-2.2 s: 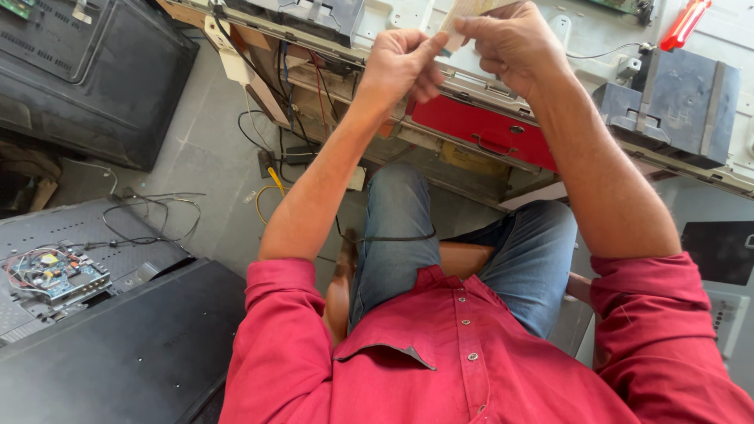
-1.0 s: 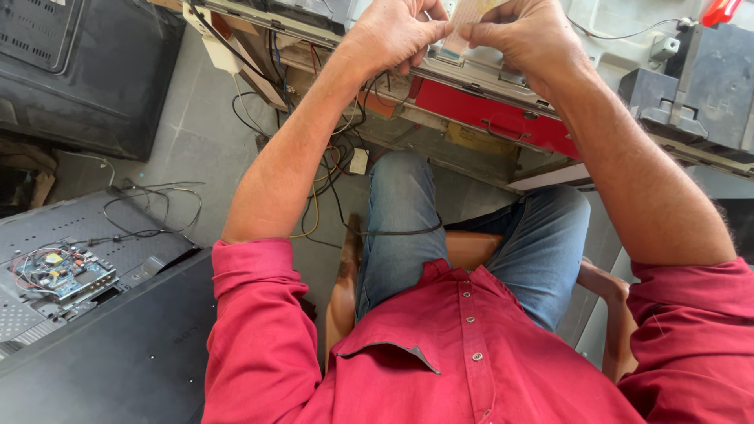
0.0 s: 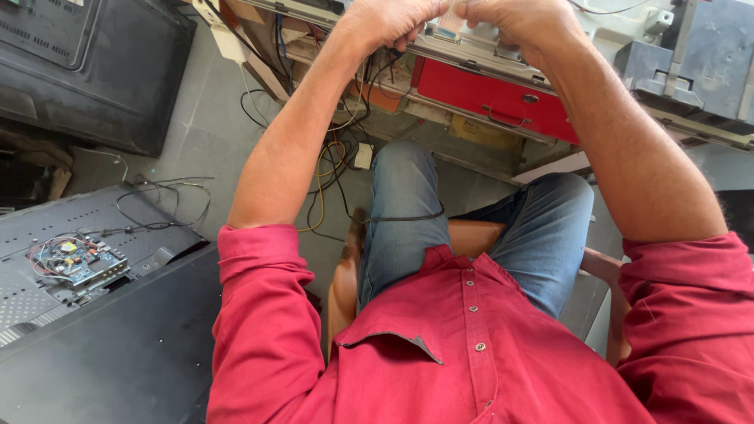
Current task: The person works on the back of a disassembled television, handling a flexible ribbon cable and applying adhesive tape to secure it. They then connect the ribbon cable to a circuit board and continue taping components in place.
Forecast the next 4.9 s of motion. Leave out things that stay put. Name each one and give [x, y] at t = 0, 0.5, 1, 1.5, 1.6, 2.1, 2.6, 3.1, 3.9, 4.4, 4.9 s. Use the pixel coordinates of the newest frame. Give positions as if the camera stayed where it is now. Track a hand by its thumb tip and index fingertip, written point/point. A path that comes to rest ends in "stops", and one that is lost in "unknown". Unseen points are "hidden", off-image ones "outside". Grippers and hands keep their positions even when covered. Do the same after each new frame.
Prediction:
left hand: [454, 1]/[431, 28] outside/[444, 4] [449, 6]/[442, 10] [448, 9]/[442, 11] [448, 8]/[441, 11] [450, 10]/[443, 11] [449, 13]/[441, 16] [446, 20]/[437, 22] [441, 24]/[431, 27] [435, 52]/[442, 39] [432, 69]/[446, 43]

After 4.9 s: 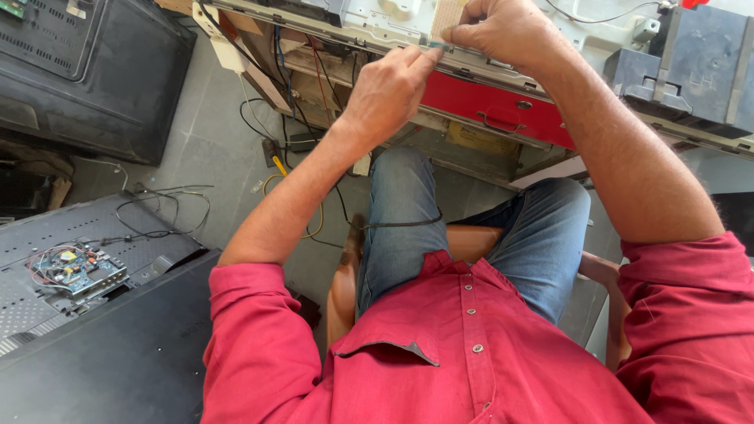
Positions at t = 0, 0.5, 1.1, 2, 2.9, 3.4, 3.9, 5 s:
left hand: [420, 75]/[434, 49] [435, 19]/[431, 16] [446, 32]/[433, 38] [458, 44]/[444, 39] [443, 41]/[427, 47] [444, 34]/[427, 39] [443, 35]/[433, 37] [442, 41]/[439, 35]
right hand: [448, 35]/[459, 38] [452, 35]/[464, 41] [457, 36]/[464, 45] [463, 66]/[458, 49] [472, 39]/[475, 31] [459, 36]/[473, 31] [454, 42]/[466, 32] [461, 39]/[469, 35]

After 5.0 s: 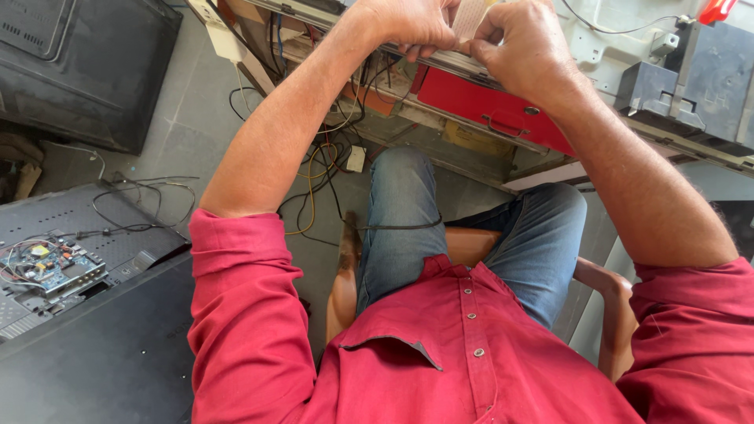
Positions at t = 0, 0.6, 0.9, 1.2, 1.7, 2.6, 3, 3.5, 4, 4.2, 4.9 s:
white flat ribbon cable: [469, 18] [473, 10] outside outside outside outside outside outside [507, 3] [520, 6] [534, 12]
left hand: [451, 45]/[448, 38] [451, 23]/[450, 24] [453, 16]/[444, 18] [453, 21]/[440, 27] outside outside outside outside outside outside outside
right hand: [472, 45]/[479, 42] [506, 27]/[508, 30] [546, 47]/[547, 45] [550, 63]/[549, 62] [584, 43]/[581, 46] [604, 52]/[600, 53] [606, 53]/[602, 52] [608, 57]/[602, 55] [635, 61]/[630, 59] [649, 61]/[644, 58] [663, 63]/[658, 62]

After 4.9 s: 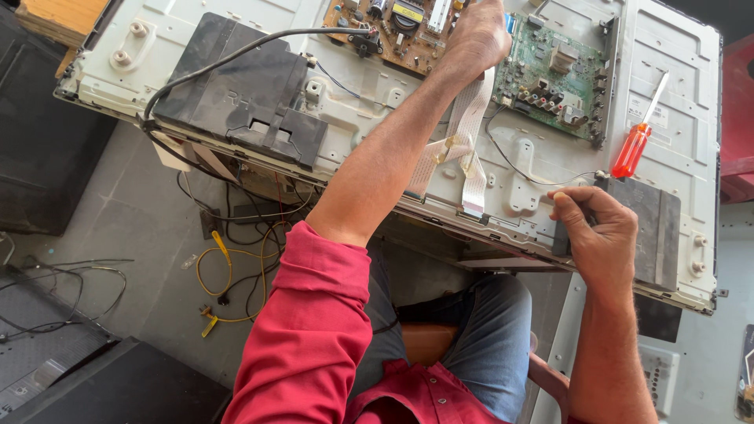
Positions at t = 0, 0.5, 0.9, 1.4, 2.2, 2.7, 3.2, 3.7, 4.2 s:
white flat ribbon cable: [462, 133] [458, 133] [454, 136] [445, 134] [434, 131] [438, 131] [441, 134] [439, 133] [424, 124]
left hand: [500, 32]/[494, 16] [496, 33]/[490, 10] [493, 36]/[484, 17] [488, 30]/[477, 17] [478, 30]/[470, 28] [481, 33]/[473, 33] [483, 37]/[477, 30] [489, 36]/[475, 30] [457, 62]/[444, 59]
right hand: [557, 197]/[554, 194] [551, 198]/[549, 194] [548, 199]/[545, 195] [542, 201]/[539, 196] [529, 201]/[526, 197] [538, 77]/[527, 65] [514, 60]/[500, 51] [507, 64]/[492, 53] [511, 105]/[511, 99]

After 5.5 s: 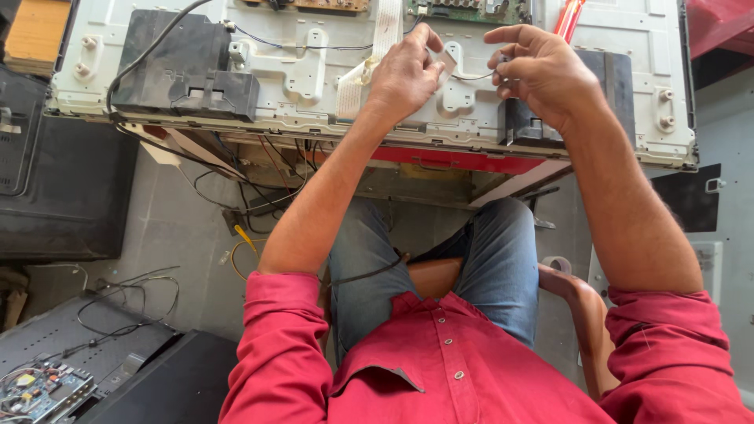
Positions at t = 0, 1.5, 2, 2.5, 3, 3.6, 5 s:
white flat ribbon cable: [381, 49] [386, 64] [393, 67] [400, 67] [403, 69] [408, 69] [413, 50]
small piece of clear tape: [495, 73] [477, 55] [467, 64] [473, 68] [474, 70] [480, 68] [485, 51]
left hand: [439, 67]/[436, 50] [426, 101]/[446, 68] [431, 102]/[450, 67] [440, 102]/[457, 68] [445, 106]/[462, 70] [450, 108]/[465, 71] [456, 87]/[470, 63]
right hand: [498, 71]/[491, 40] [477, 57]/[476, 50] [473, 64]/[473, 58] [479, 68]/[479, 62] [479, 70]/[482, 66] [487, 69]/[485, 65] [489, 49]/[491, 45]

